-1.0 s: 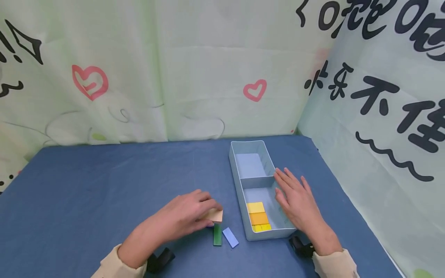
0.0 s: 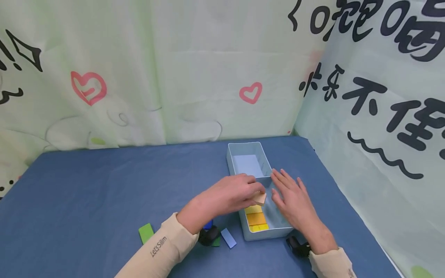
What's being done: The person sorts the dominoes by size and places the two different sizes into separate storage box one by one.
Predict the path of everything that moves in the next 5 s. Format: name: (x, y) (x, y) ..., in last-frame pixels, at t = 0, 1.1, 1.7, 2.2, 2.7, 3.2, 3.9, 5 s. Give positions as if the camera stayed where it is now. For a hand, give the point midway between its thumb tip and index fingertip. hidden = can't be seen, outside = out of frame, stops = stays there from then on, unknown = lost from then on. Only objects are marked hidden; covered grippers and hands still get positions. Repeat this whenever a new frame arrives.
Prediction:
large peach domino: (259, 198) hidden hidden (250, 196) stops
left hand: (263, 198) (262, 197) (257, 201) (220, 196) (180, 209) (165, 209) (153, 224) (165, 235)

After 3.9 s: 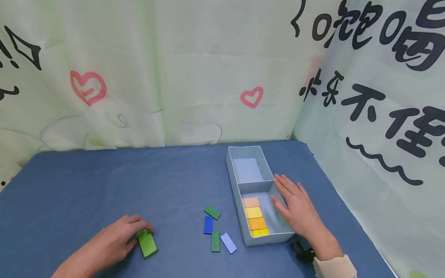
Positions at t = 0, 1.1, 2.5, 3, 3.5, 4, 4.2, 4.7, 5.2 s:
large light green domino: (147, 243) (151, 243) (164, 223) (182, 212) (204, 197) (228, 196) (238, 196) (257, 212) (265, 222)
left hand: (153, 235) (167, 247) (179, 226) (195, 214) (216, 205) (238, 203) (247, 204) (265, 216) (273, 227)

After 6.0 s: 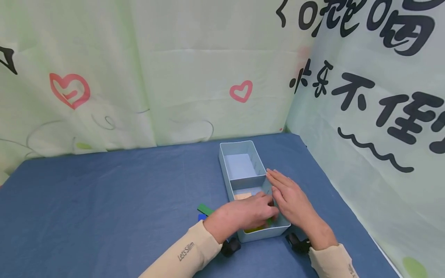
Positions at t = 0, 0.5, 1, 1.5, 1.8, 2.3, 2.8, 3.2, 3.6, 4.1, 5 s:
small dark green domino: (206, 210) (206, 210) (206, 210) (206, 210) (206, 210) (206, 210) (206, 210) (206, 210) (205, 212) (202, 207) (206, 198)
left hand: (273, 222) (267, 219) (264, 220) (242, 212) (231, 217) (217, 217) (209, 211) (210, 211) (210, 210) (210, 214) (214, 199)

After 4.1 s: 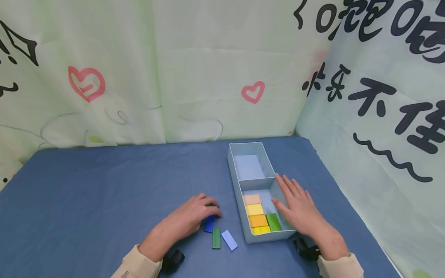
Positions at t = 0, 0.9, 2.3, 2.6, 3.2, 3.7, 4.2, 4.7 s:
small dark green domino: (212, 207) (216, 198) (255, 168) (254, 171) (249, 176) stops
left hand: (219, 214) (223, 199) (261, 169) (260, 172) (262, 169) (250, 165) (235, 181) (221, 195)

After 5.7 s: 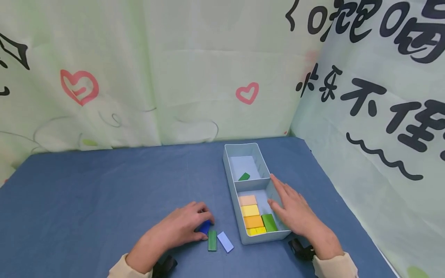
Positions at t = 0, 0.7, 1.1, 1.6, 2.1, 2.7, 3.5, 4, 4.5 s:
small dark blue domino: (206, 226) (207, 223) (208, 221) (209, 216) (216, 201) (224, 184) (237, 168) (246, 163) (246, 167)
left hand: (217, 229) (216, 223) (217, 222) (217, 216) (223, 202) (231, 186) (245, 170) (250, 165) (252, 167)

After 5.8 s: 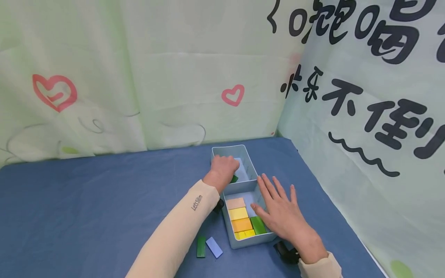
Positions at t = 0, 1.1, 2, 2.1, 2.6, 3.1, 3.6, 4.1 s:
small dark green domino: (201, 246) (201, 246) (201, 246) (201, 246) (201, 246) (201, 246) (205, 256) (203, 260)
left hand: (237, 173) (219, 178) (208, 213) (208, 215) (211, 223) (220, 245) (215, 253) (212, 262)

